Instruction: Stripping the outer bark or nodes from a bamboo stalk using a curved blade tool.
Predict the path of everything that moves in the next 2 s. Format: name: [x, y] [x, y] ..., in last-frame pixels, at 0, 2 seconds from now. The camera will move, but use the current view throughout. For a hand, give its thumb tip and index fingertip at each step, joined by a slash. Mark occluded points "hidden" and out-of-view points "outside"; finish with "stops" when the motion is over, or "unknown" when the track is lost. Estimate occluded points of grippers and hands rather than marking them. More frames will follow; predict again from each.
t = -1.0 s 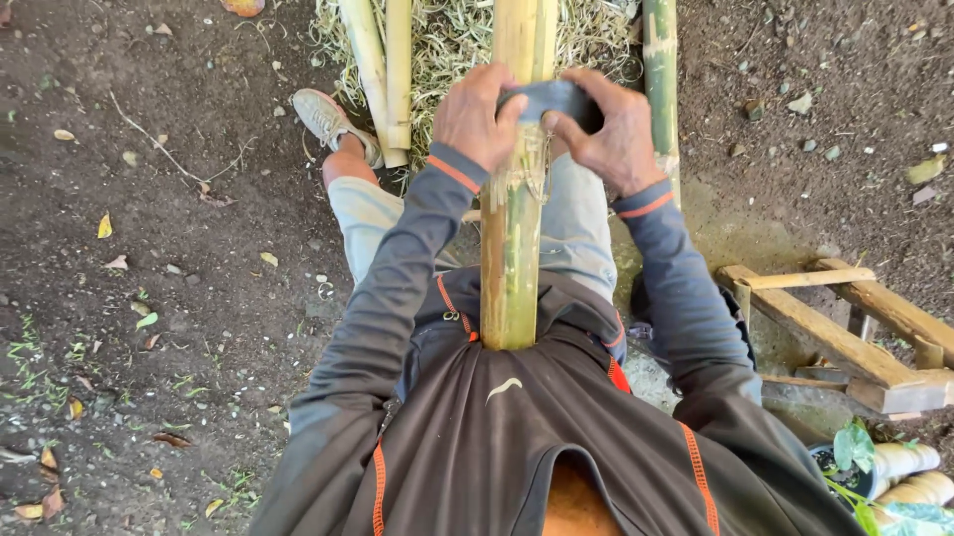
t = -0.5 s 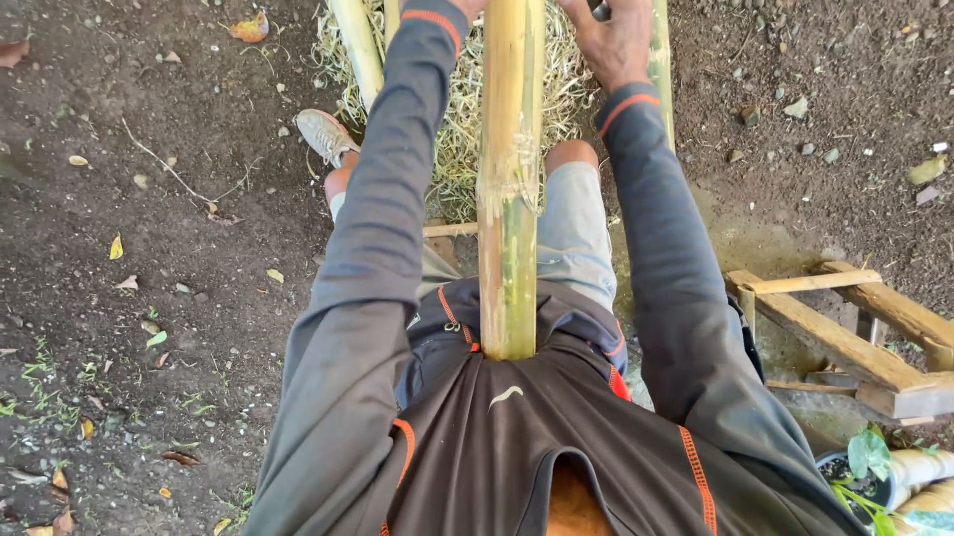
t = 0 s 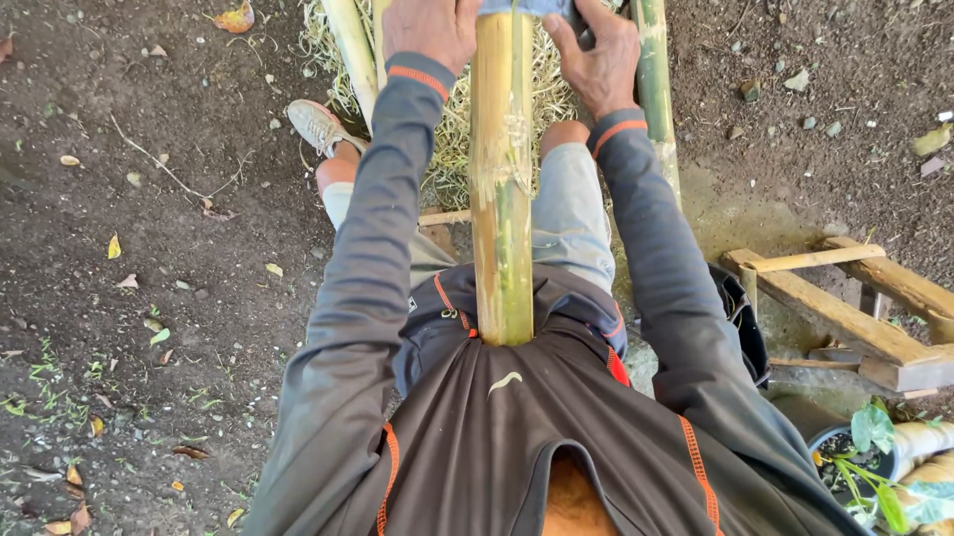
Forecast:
curved metal blade tool: [525, 6] [537, 26]
right hand: [547, 19]/[569, 10] [566, 52]/[587, 80]

